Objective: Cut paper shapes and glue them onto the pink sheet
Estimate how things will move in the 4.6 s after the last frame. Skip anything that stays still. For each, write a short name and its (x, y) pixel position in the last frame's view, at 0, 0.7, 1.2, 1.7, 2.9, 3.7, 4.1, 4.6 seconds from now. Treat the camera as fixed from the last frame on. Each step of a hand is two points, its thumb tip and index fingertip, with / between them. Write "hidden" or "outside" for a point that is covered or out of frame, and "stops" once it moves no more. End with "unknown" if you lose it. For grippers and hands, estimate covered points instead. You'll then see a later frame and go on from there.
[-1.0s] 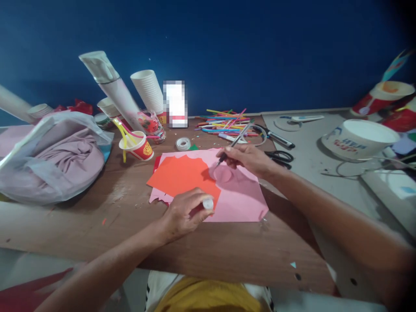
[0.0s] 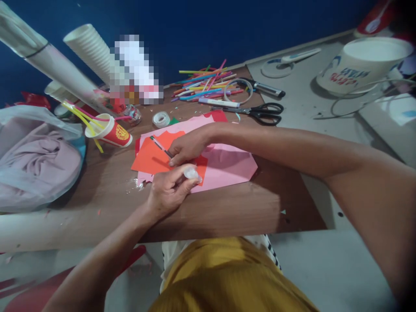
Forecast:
white glue stick: (191, 174) (191, 174) (191, 173) (191, 174) (192, 174) (191, 175) (191, 175) (170, 165)
black and clear pen: (162, 148) (157, 157) (166, 146) (194, 138) (223, 212) (230, 146) (219, 134) (216, 137)
left hand: (198, 179)/(195, 174) (198, 179)/(197, 173) (198, 180)/(196, 176) (198, 180)/(198, 175) (197, 182)/(196, 178) (196, 182)/(197, 181) (195, 182)/(196, 178) (170, 168)/(170, 159)
right hand: (172, 168)/(185, 166) (174, 168)/(181, 165) (178, 165)/(189, 164) (192, 159)/(196, 163) (206, 195)/(202, 197) (212, 160)/(211, 164) (207, 140)/(208, 140) (207, 141)/(207, 143)

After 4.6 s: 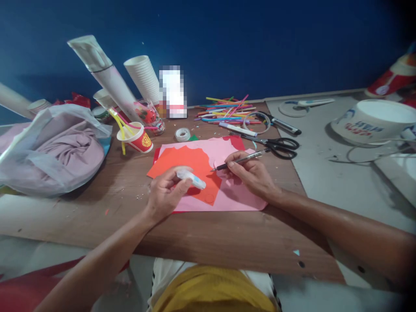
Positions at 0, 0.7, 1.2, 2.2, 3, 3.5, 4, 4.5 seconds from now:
white glue stick: (191, 179) (209, 181) (211, 180) (214, 182) stops
black and clear pen: (238, 161) (240, 156) (240, 157) (295, 152) (234, 228) (232, 226) (241, 222) (251, 203)
left hand: (191, 182)/(192, 174) (214, 187)/(215, 183) (217, 189)/(217, 186) stops
right hand: (229, 163)/(227, 165) (233, 154)/(231, 158) (231, 157)/(229, 160) (255, 165)/(253, 167) (226, 211)/(218, 211) (222, 209)/(218, 210) (227, 208)/(226, 212) (233, 199)/(230, 203)

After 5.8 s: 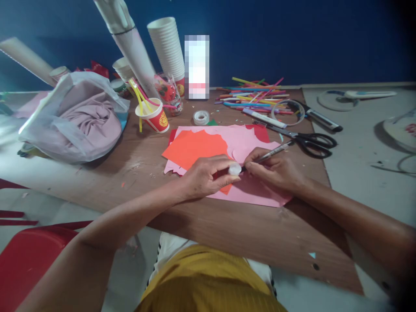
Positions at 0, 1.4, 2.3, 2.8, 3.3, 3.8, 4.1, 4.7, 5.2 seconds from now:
white glue stick: (234, 170) (230, 169) (230, 169) (202, 143) (203, 136) (209, 144) (221, 164) (246, 134) (244, 135)
black and clear pen: (266, 156) (226, 136) (254, 126) (286, 141) (290, 137) (294, 133) (296, 131) hidden hidden
left hand: (239, 178)/(238, 176) (240, 178)/(240, 176) (240, 178)/(239, 178) (202, 141)/(204, 136) (197, 142)/(194, 134) (199, 147)/(201, 133) (212, 164)/(218, 147) (209, 155)/(214, 153) (207, 155)/(211, 154)
right hand: (247, 165)/(245, 169) (222, 158)/(227, 161) (239, 141)/(243, 145) (269, 140)/(260, 133) unknown

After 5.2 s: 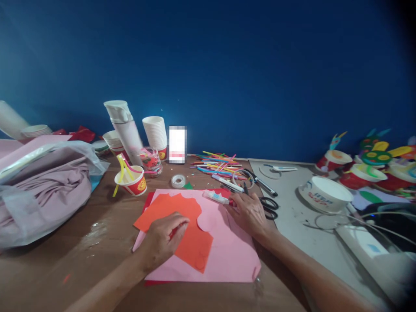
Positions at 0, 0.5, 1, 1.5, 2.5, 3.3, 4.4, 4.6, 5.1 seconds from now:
black and clear pen: hidden (250, 190) (256, 177) (255, 178) (229, 196) (217, 200) (207, 184) stops
left hand: (184, 227)/(189, 224) (182, 220)/(186, 219) (225, 188)/(227, 188) (223, 186)/(221, 185) (207, 194)/(207, 192) (204, 194)/(205, 191) (147, 280)/(165, 263) (146, 279)/(164, 263) (173, 266)/(177, 257)
right hand: (230, 202)/(233, 202) (252, 193)/(257, 197) (255, 180)/(251, 179) (253, 181)/(247, 179) (240, 199)/(238, 200) (230, 204)/(229, 206) (209, 216)/(208, 218) (209, 236)/(211, 230) (212, 248)/(212, 234)

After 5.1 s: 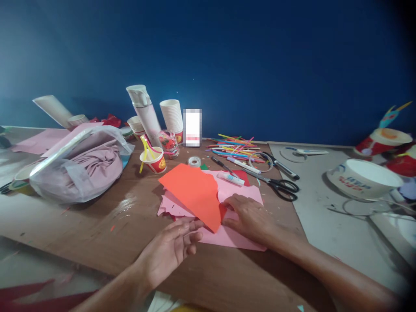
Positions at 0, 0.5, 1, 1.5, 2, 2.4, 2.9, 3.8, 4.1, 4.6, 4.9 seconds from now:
orange paper sheet: (194, 192) (195, 193) (195, 191) (192, 180) (178, 137) (178, 149) (185, 161) (184, 165) (184, 168) stops
black-handled scissors: (276, 185) (276, 185) (276, 185) (261, 175) (267, 180) (277, 162) (229, 202) (219, 210) stops
left hand: (191, 226)/(194, 221) (194, 228)/(202, 225) (196, 212)/(197, 219) (210, 209)/(206, 218) (198, 178)/(205, 195) (194, 170)/(203, 179) (204, 184)/(205, 190) (214, 193)/(216, 204) stops
right hand: (225, 219)/(225, 208) (222, 217)/(226, 209) (220, 209)/(225, 208) (266, 175)/(260, 176) (287, 189)/(275, 180) (278, 174)/(266, 164) (234, 212)/(220, 211) (224, 231)/(210, 209) (225, 233)/(213, 210) (223, 228)/(213, 218) (223, 227)/(213, 217)

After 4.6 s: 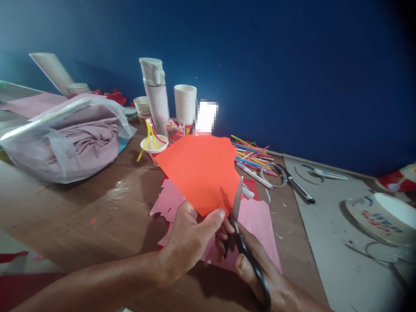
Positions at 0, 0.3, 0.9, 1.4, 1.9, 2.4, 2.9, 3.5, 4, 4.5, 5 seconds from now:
orange paper sheet: (200, 171) (199, 171) (200, 171) (200, 172) (201, 171) (203, 170) (204, 171) (208, 171) (210, 175) (214, 175) (214, 176)
left hand: (228, 211)/(229, 228) (228, 210)/(230, 225) (225, 210)/(226, 224) (223, 210)/(224, 226) (222, 211)/(223, 230) (222, 213)/(220, 231) (220, 213)/(220, 232) (220, 213)/(221, 227) (219, 213)/(218, 223) (222, 213)/(214, 219) (221, 213)/(211, 224)
right hand: (238, 262)/(219, 236) (237, 258)/(220, 236) (237, 258)/(219, 239) (236, 258)/(221, 240) (234, 259)/(221, 245) (233, 258)/(220, 243) (233, 260)/(220, 245) (234, 260)/(222, 244) (234, 263)/(226, 248) (232, 259)/(227, 245) (228, 263)/(224, 247)

